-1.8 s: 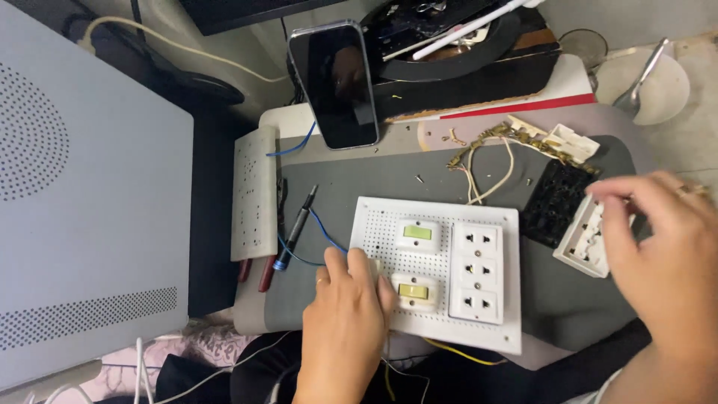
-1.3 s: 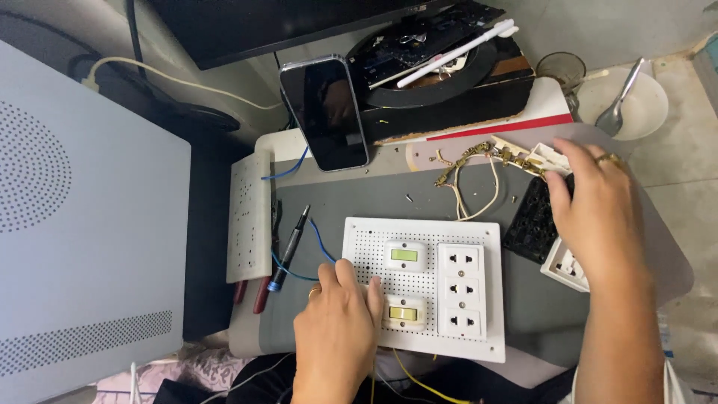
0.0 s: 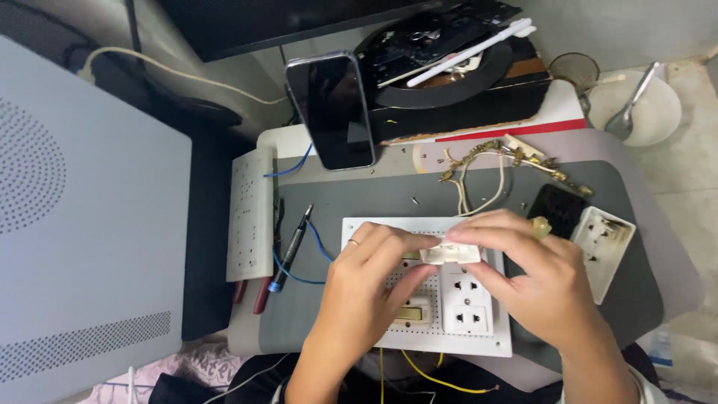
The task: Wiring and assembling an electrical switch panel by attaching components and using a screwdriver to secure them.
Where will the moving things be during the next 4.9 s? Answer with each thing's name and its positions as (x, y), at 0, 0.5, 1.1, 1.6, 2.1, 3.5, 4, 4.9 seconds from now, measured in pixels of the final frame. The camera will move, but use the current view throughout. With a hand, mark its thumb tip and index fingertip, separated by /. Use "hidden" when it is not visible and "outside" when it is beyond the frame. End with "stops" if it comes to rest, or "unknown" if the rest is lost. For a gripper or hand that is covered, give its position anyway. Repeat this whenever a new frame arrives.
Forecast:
white plastic fuse holder base: (451, 252) (388, 227) (368, 218) (362, 213) (356, 220) (370, 210) (388, 241) (406, 263)
small brass contact clip: hidden hidden hidden hidden hidden (519, 173) (522, 177) (422, 272)
white wire with brass terminal strip: (547, 169) (547, 169) (547, 169) (547, 169) (516, 156) (544, 156) (515, 172) (515, 172)
left hand: (438, 268)/(433, 242) (376, 243)/(366, 231) (361, 232)/(352, 226) (355, 229)/(348, 224) (352, 230)/(347, 228) (365, 232)/(362, 224) (385, 252)/(387, 237) (413, 281)/(411, 260)
right hand: (459, 253)/(454, 234) (536, 299)/(509, 282) (578, 220)/(550, 225) (556, 176)/(532, 151) (525, 161)/(520, 152) (543, 186)/(523, 164) (520, 182)/(521, 170) (429, 267)/(430, 265)

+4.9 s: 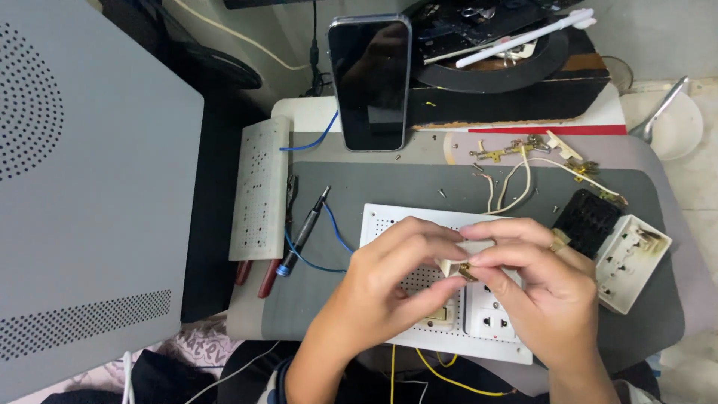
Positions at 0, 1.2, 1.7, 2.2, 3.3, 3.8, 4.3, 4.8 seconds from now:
white plastic fuse holder base: (462, 260) (481, 266) (480, 303) (478, 305) (464, 284) (469, 284) (470, 281) (482, 285)
small brass contact clip: (466, 270) hidden hidden (472, 286) (471, 279) (477, 281) (475, 278) (482, 270)
left hand: (463, 281)/(464, 257) (460, 286)/(457, 264) (468, 311)/(475, 291) (457, 277)/(472, 265) (461, 279)/(468, 259) (462, 281)/(471, 260) (464, 275)/(461, 265) (467, 283)/(469, 278)
right hand: (472, 265)/(473, 263) (492, 273)/(485, 254) (493, 279)/(463, 257) (491, 277)/(470, 263) (492, 284)/(484, 271) (496, 286)/(494, 272) (495, 283)/(491, 265) (505, 275)/(502, 252)

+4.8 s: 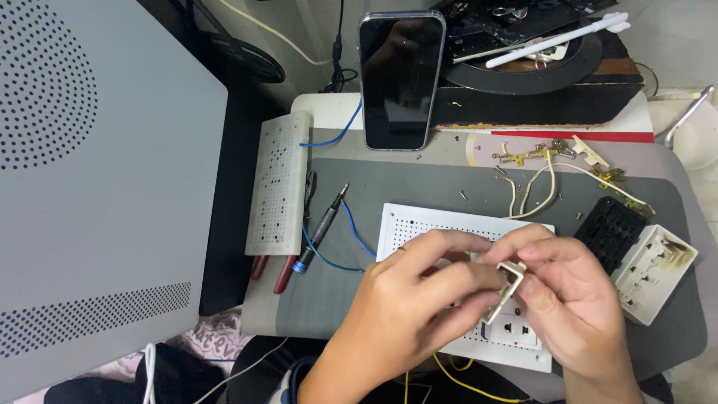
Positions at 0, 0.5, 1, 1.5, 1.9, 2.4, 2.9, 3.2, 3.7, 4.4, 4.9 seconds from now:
white plastic fuse holder base: (504, 291) (501, 277) (495, 291) (522, 281) (520, 275) (507, 272) (520, 271) (524, 275) (520, 289) (518, 279) (506, 286)
small brass contact clip: (508, 275) hidden hidden hidden (489, 274) (490, 276) (492, 277) (497, 282) (494, 290) (507, 274) (516, 287)
left hand: (491, 288)/(494, 283) (486, 266)/(476, 276) (486, 269)/(480, 269) (502, 282)/(512, 258) (495, 288)/(489, 262) (483, 289)/(490, 268) (492, 286)/(488, 268) (492, 288)/(495, 275) (503, 313)/(498, 278) (492, 286)/(492, 279) (511, 295)/(504, 286)
right hand: (525, 281)/(524, 258) (517, 274)/(506, 249) (511, 279)/(502, 249) (536, 269)/(541, 255) (545, 258)/(541, 246) (527, 266)/(522, 238) (542, 280)/(555, 262) (541, 291)/(559, 284) (540, 304)/(571, 295) (532, 287)/(558, 292) (518, 293)/(542, 282)

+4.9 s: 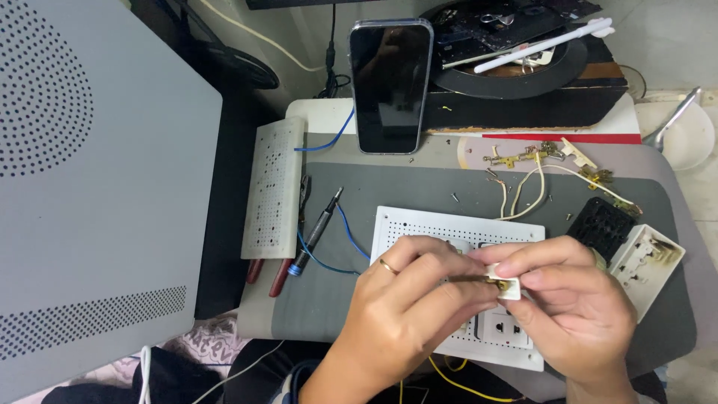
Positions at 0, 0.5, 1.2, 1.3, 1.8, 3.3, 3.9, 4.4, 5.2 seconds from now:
white plastic fuse holder base: (494, 285) (496, 287) (494, 287) (493, 287) (504, 313) (486, 272) (485, 274) (496, 272) (481, 276)
left hand: (497, 293)/(491, 285) (511, 300)/(505, 284) (506, 298)/(494, 279) (500, 297)/(499, 279) (485, 315)/(502, 313) (459, 279)/(485, 267) (465, 278)/(482, 268) (471, 280)/(486, 274) (455, 293)/(483, 269)
right hand: (507, 292)/(529, 281) (513, 295)/(532, 286) (514, 299)/(540, 285) (509, 300)/(545, 283) (473, 336)/(524, 333) (483, 288)/(489, 254) (479, 288)/(486, 258) (498, 282)/(493, 259) (484, 287)/(489, 259)

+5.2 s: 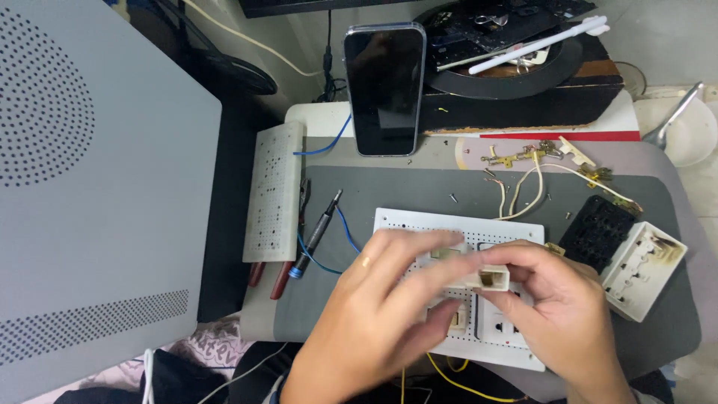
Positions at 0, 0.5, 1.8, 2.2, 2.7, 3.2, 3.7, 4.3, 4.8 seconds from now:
white plastic fuse holder base: (479, 277) (483, 273) (489, 270) (487, 263) (551, 230) (497, 272) (479, 287) (642, 229) (607, 202)
small brass contact clip: (489, 278) (492, 278) (500, 275) (497, 268) (564, 232) (512, 274) hidden hidden hidden
black and grey screwdriver with blue cap: (316, 233) (316, 233) (315, 215) (307, 191) (350, 181) (382, 241) (423, 312) (355, 227) (372, 178)
left hand: (448, 295)/(475, 271) outside/(484, 371) (321, 227)/(306, 228) (299, 210)/(305, 192) (338, 176)/(337, 169) (435, 284)/(431, 228) (447, 322)/(453, 272) (370, 222)/(377, 215) (380, 182)/(383, 170)
right hand: (483, 288)/(487, 260) (481, 292)/(494, 259) (495, 290)/(503, 258) (494, 282)/(498, 252) (543, 250)/(560, 220) (494, 290)/(508, 261) (489, 292)/(489, 287) (631, 253)/(624, 233) (621, 222)/(597, 212)

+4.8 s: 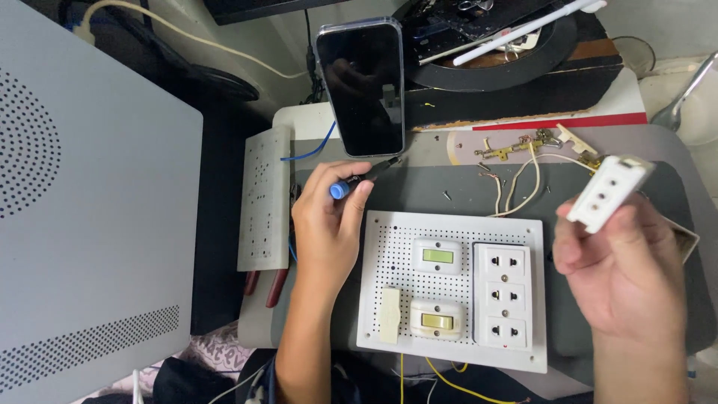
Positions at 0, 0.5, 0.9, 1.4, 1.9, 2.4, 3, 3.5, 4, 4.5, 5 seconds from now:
white plastic fuse holder base: (609, 193) (561, 207) (537, 231) (509, 241) (509, 243) (510, 239) (507, 240) (509, 234) (627, 177) (658, 166) outside
black and grey screwdriver with blue cap: (361, 178) (357, 184) (380, 235) (418, 255) (418, 257) (418, 265) (421, 272) (406, 262) (400, 160) (462, 134) (504, 135)
small metal screw: hidden (405, 164) (481, 227) (519, 257) (519, 261) (521, 258) (521, 259) (503, 243) hidden hidden hidden
left hand: (366, 183)/(369, 170) (358, 188)/(363, 176) (349, 243)/(338, 231) (384, 262)/(370, 253) (384, 262)/(372, 253) (387, 275)/(376, 268) (388, 287)/(378, 283) (372, 277)/(357, 270) (410, 161)/(387, 128) (470, 149)/(456, 140) (531, 161)/(515, 139)
right hand: (624, 214)/(599, 203) (578, 224)/(550, 216) (561, 242)/(517, 252) (530, 246)/(487, 265) (530, 252)/(492, 258) (532, 247)/(497, 259) (530, 247)/(494, 262) (531, 244)/(487, 255) (648, 197)/(612, 198) (686, 184)/(640, 179) outside/(703, 185)

